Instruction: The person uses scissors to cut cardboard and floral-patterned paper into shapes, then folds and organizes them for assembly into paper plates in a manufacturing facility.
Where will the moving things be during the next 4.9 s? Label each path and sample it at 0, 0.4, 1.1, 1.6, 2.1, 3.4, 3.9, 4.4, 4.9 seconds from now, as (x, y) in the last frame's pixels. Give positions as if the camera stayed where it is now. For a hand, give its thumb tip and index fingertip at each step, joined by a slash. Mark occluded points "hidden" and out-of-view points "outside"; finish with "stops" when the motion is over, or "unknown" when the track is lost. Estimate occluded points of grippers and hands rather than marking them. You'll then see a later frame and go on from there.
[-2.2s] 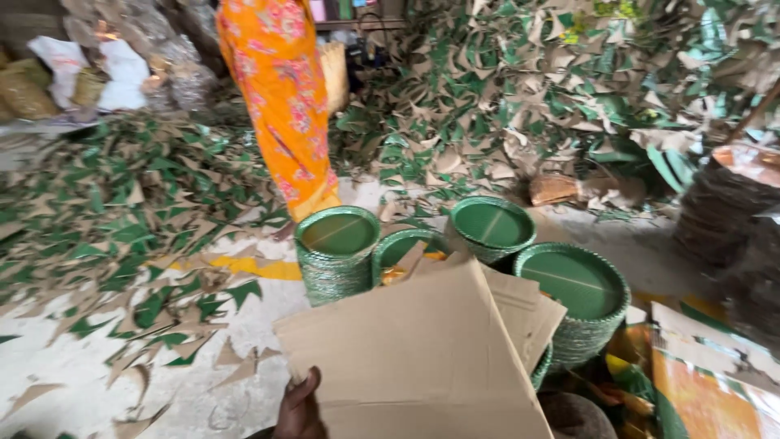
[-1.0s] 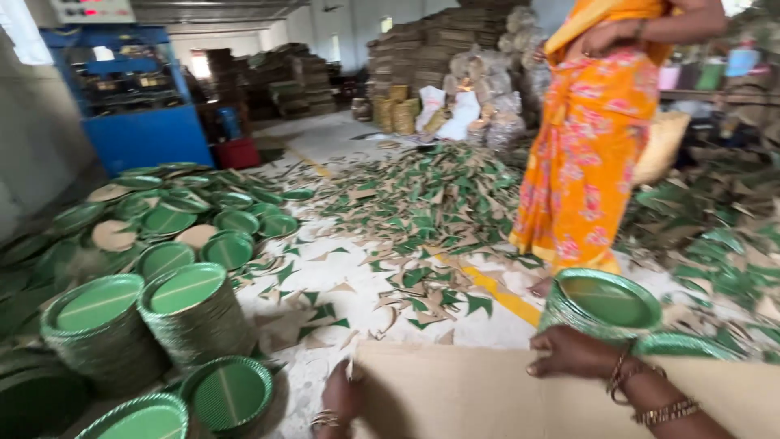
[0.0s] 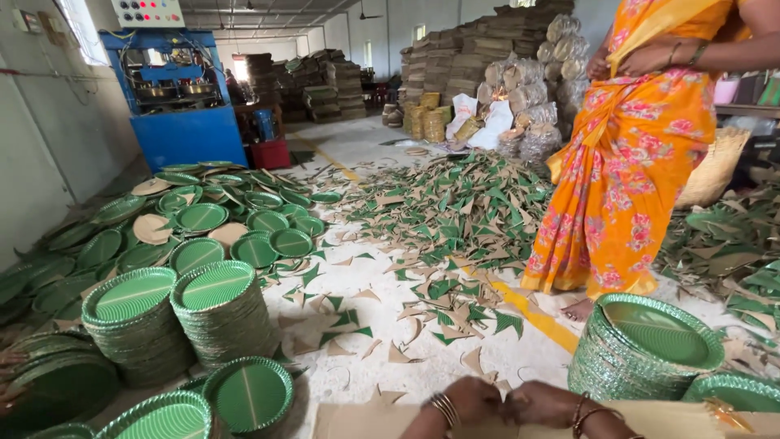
plain brown cardboard sheet: (524, 429) (403, 431) outside outside outside outside outside outside outside
left hand: (509, 412)/(498, 409) (515, 427)/(503, 428) (513, 431)/(509, 435) (517, 415)/(513, 411) (512, 399)/(493, 402) (527, 424)/(503, 431) (525, 425)/(498, 435) (561, 416)/(531, 412) outside
right hand: (511, 419)/(515, 420) outside outside outside/(617, 437) outside outside outside outside outside

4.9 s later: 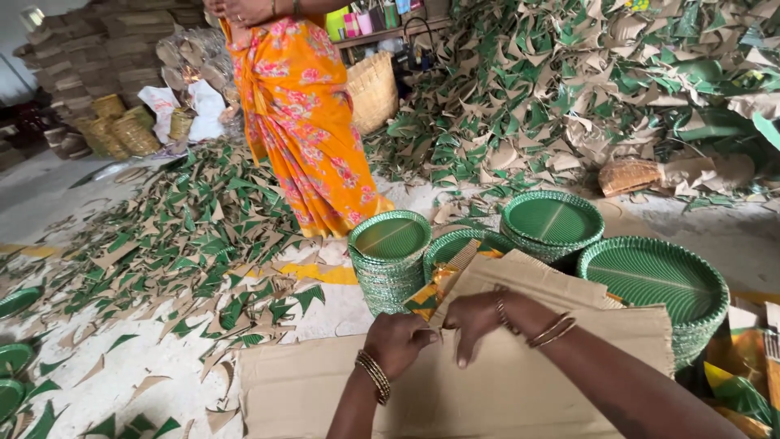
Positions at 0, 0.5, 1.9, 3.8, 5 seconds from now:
plain brown cardboard sheet: (451, 388) (445, 398) (475, 396) (420, 349) hidden
stack of cut cardboard pieces: (524, 283) (524, 283) (524, 283) (524, 283) (509, 299)
left hand: (436, 337)/(422, 339) (436, 342)/(419, 345) (303, 378)/(296, 388) (309, 347)/(309, 340) unknown
right hand: (465, 365)/(471, 340) (465, 379)/(460, 364) (539, 325)/(567, 344) (497, 285)/(500, 288) (578, 317)/(583, 324)

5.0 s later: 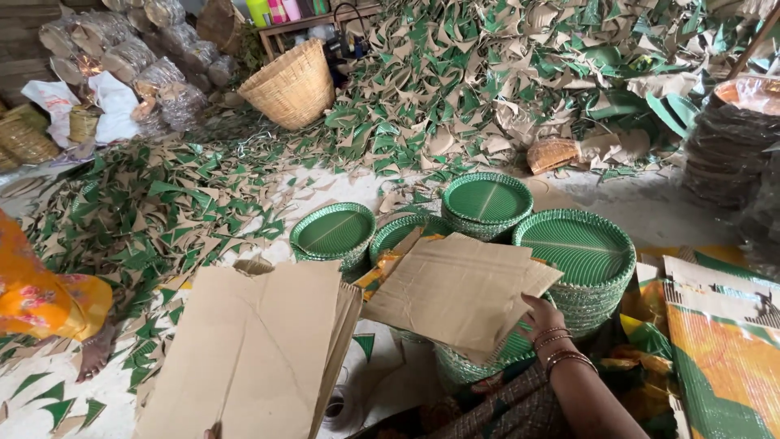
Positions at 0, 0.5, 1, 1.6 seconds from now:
stack of cut cardboard pieces: (457, 290) (450, 285) (365, 326) (203, 385)
right hand: (524, 295)/(528, 300) (465, 309)/(464, 309) (426, 357)/(413, 348) (436, 348)/(429, 349)

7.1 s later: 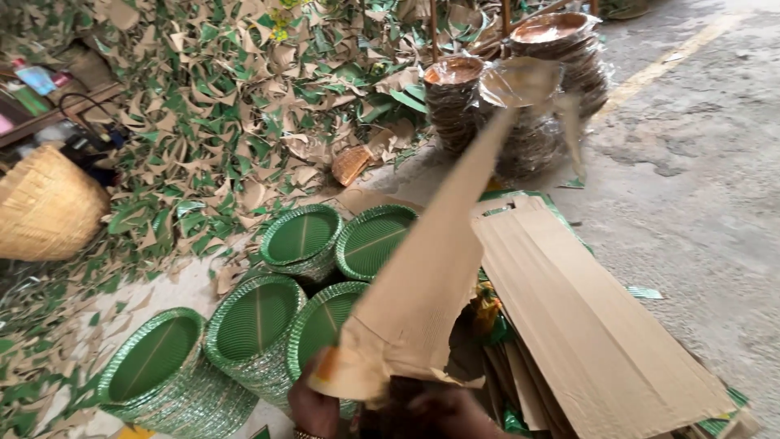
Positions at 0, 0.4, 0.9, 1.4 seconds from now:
torn corrugated sheet with printed side: (420, 280) (320, 289) (300, 338) (308, 331)
scissors: hidden (468, 335) (390, 311) (383, 328)
left hand: (332, 371)/(323, 351) (281, 396)/(280, 390) outside outside/(283, 402)
right hand: (442, 421)/(420, 406) (450, 320)/(441, 335) (378, 326)/(377, 333) (370, 339)/(369, 346)

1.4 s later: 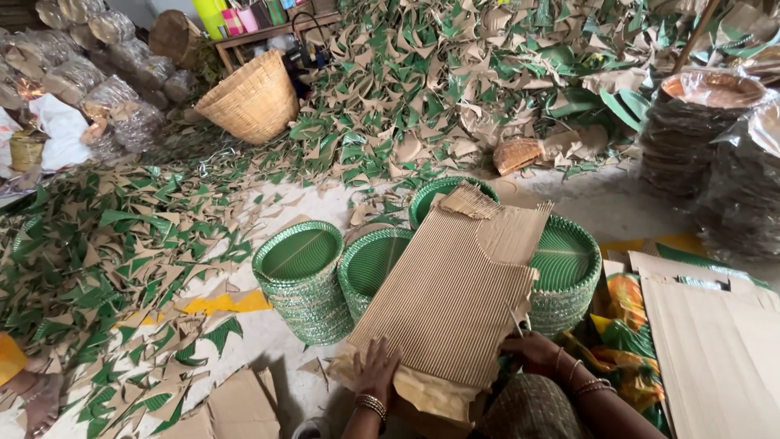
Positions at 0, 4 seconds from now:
torn corrugated sheet with printed side: (445, 299) outside
left hand: (381, 376)/(400, 346) outside
right hand: (502, 341)/(497, 346) (295, 420)/(269, 411)

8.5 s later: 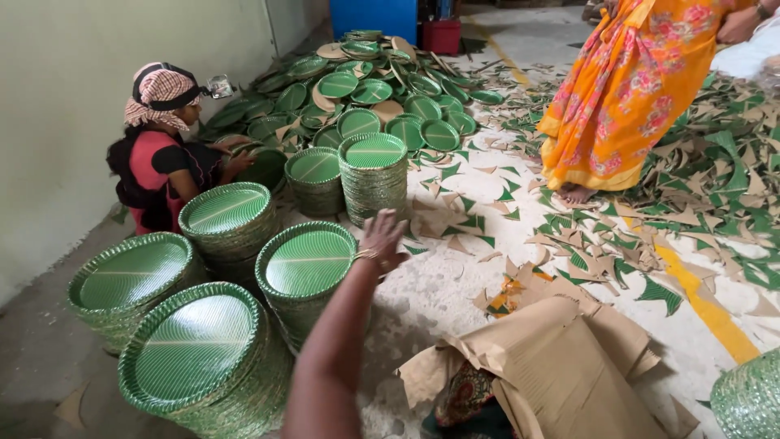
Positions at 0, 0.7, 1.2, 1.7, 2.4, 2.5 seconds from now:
torn corrugated sheet with printed side: hidden hidden (626, 412) (728, 375) outside outside
left hand: (409, 259)/(404, 220) (308, 300)/(307, 285) (535, 374)/(553, 355) (670, 315)/(680, 303) outside outside

